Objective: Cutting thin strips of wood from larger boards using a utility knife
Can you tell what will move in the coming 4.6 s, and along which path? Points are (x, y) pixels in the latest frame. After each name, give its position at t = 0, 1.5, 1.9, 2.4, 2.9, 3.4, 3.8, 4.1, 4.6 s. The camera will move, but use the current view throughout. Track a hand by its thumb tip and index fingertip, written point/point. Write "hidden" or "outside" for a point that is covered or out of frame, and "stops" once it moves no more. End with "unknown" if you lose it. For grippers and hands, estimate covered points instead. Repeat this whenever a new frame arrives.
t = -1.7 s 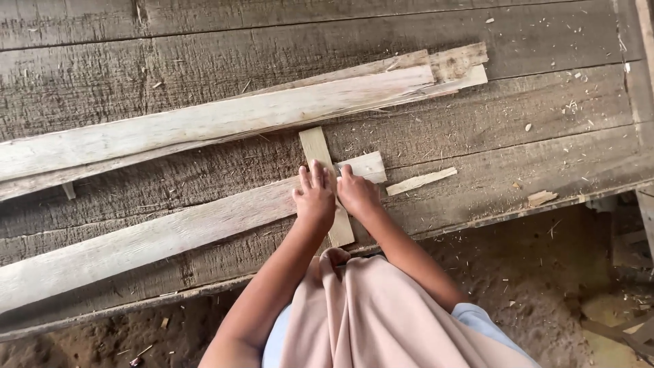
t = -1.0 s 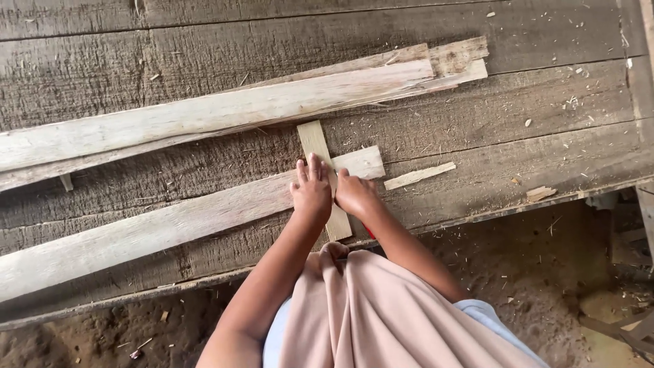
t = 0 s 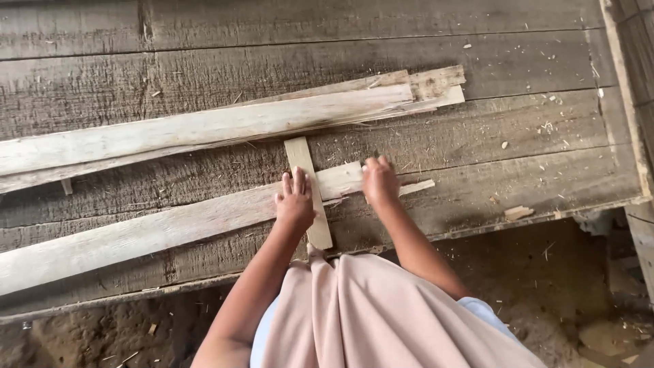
red utility knife: hidden (390, 173) (352, 176) (336, 183) (333, 195) (335, 208) (339, 228) stops
small rectangular wood offcut: (340, 180) (366, 155) stops
right hand: (368, 170)/(367, 165) (387, 183)/(402, 166) (351, 183)/(353, 171) (335, 195)/(332, 175) (338, 206)/(334, 190) (342, 219)/(336, 198) (340, 237)/(338, 209) (338, 238)/(337, 213) (354, 224)/(353, 200)

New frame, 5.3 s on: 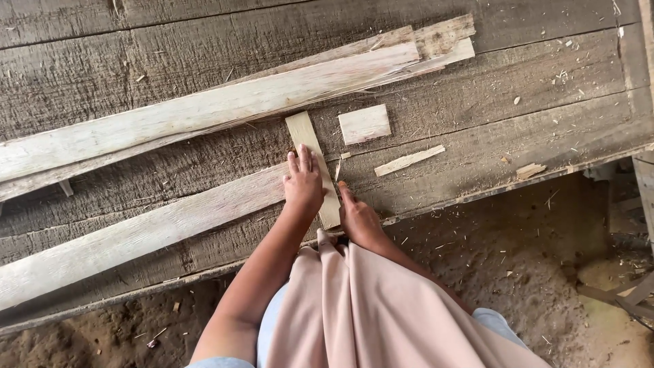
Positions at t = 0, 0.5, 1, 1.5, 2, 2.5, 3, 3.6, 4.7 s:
red utility knife: (340, 195) (342, 192) (345, 189) (336, 174) (328, 161) (336, 191) (356, 174) (350, 171) (405, 157)
short wooden guide slat: (314, 170) (313, 169) (319, 171) (316, 172) (316, 171) (313, 174) (315, 172) (320, 169) (388, 129)
long pale wood strip: (158, 225) (158, 225) (158, 225) (158, 225) (158, 225) (158, 225) (158, 225) (153, 242) (210, 208)
left hand: (325, 191)/(312, 154) (325, 191)/(311, 154) (328, 192)/(314, 155) (327, 192)/(312, 155) (324, 192)/(311, 155) (320, 193)/(309, 158) (325, 192)/(311, 155) (282, 208)/(261, 177) (278, 196)/(283, 158)
right hand: (347, 208)/(341, 185) (340, 212)/(337, 186) (351, 200)/(346, 179) (333, 177)/(327, 158) (333, 171)/(326, 150) (347, 201)/(338, 184) (359, 184)/(354, 165) (336, 192)/(352, 175) (387, 163)/(401, 153)

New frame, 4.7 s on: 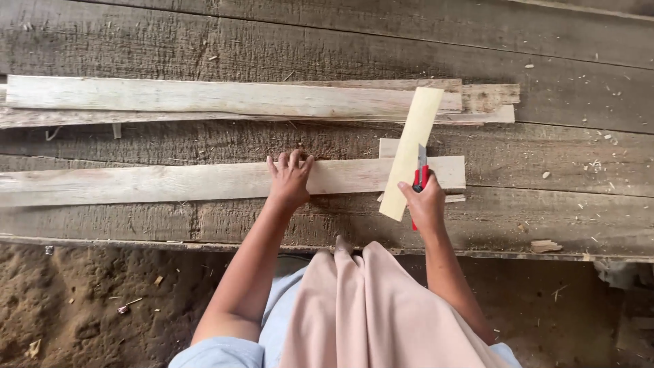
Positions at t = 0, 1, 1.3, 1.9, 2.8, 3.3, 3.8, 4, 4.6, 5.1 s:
red utility knife: (420, 182) (337, 175) (290, 176) (282, 165) (307, 149) (262, 231) (279, 221) (281, 219) (303, 190) (282, 184)
short wooden guide slat: (411, 153) (313, 154) (263, 164) (279, 114) (287, 111) (265, 181) (266, 187) stops
long pale wood strip: (233, 181) (376, 181) (354, 180) (359, 176) (389, 174) (388, 178) (397, 180) stops
left hand: (295, 190)/(310, 158) (290, 190)/(289, 166) (181, 182)/(158, 169) (173, 179)/(171, 166) (225, 203)/(219, 167) (254, 188)/(260, 168) (266, 199)/(269, 168) (268, 198)/(267, 170) (269, 203)/(269, 166) (268, 203)/(267, 167)
right hand: (403, 182)/(417, 178) (317, 183)/(331, 167) (274, 192)/(285, 173) (281, 176)/(281, 157) (305, 161)/(310, 144) (260, 240)/(269, 221) (273, 235)/(282, 220) (273, 232)/(282, 217) (297, 191)/(303, 194) (278, 190)/(286, 187)

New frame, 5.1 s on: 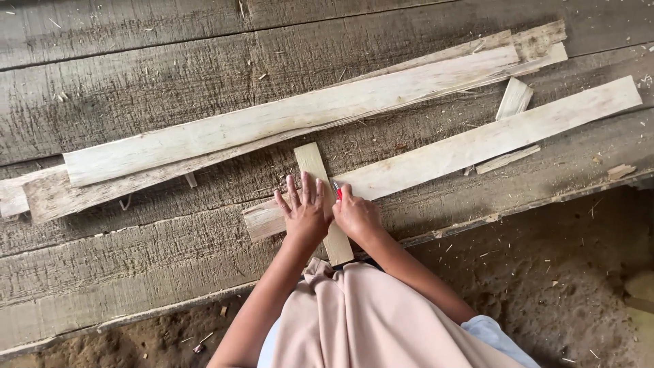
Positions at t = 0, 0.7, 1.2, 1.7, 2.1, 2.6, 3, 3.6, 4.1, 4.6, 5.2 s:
red utility knife: (340, 195) (339, 213) (348, 230) (342, 226) (343, 227) (341, 226) (341, 225) (339, 226) (340, 228) (366, 209) (333, 196)
right hand: (339, 203)/(344, 196) (346, 225)/(348, 209) (341, 239)/(352, 233) (328, 249)/(346, 228) (328, 251)/(346, 231) (328, 249)/(343, 218) (328, 249)/(342, 217) (329, 250)/(342, 218) (328, 252)/(342, 219) (362, 205)/(367, 200) (331, 202)/(335, 197)

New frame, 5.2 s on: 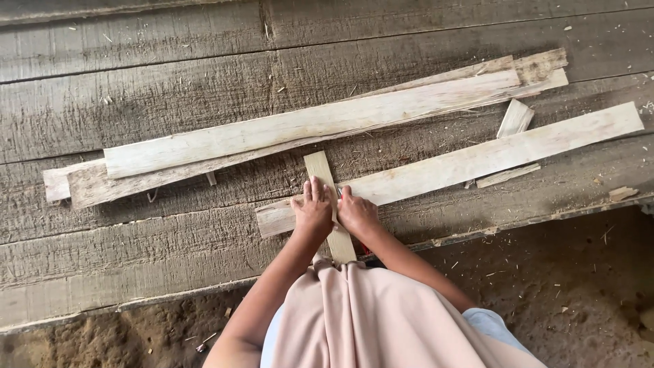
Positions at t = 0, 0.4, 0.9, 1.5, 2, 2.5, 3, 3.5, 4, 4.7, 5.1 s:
red utility knife: (341, 195) (357, 212) (359, 222) (360, 223) (355, 221) (361, 219) (367, 217) (373, 214) (362, 206) (347, 194) (366, 248)
right hand: (339, 201)/(344, 197) (346, 213)/(354, 205) (351, 230)/(356, 217) (347, 226)/(352, 214) (350, 226)/(353, 214) (334, 248)/(349, 217) (337, 247)/(351, 215) (358, 219)/(373, 207) (335, 247)/(352, 223) (348, 201)/(350, 197) (343, 200)/(346, 195)

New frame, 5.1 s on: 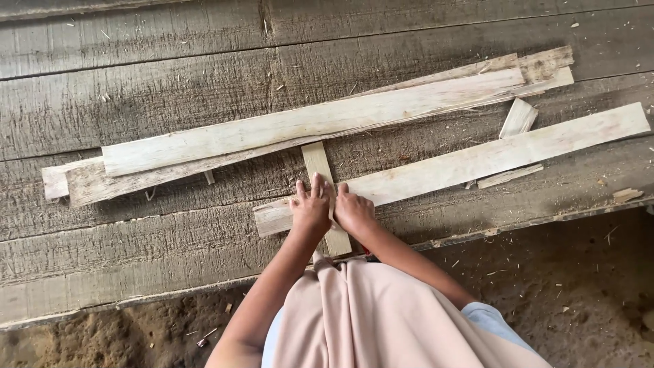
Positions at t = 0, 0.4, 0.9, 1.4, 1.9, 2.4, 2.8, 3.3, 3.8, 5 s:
red utility knife: (363, 247) (365, 256) (366, 254) (366, 252) (367, 251) (367, 247) (366, 244) (366, 238) (372, 261) (367, 244)
right hand: (340, 199)/(342, 193) (348, 210)/(347, 198) (350, 235)/(349, 229) (340, 199)/(344, 194) (343, 208)/(343, 204) (355, 235)/(359, 229) (341, 197)/(347, 194) (340, 196)/(344, 193) (350, 217)/(350, 212) (342, 200)/(346, 194)

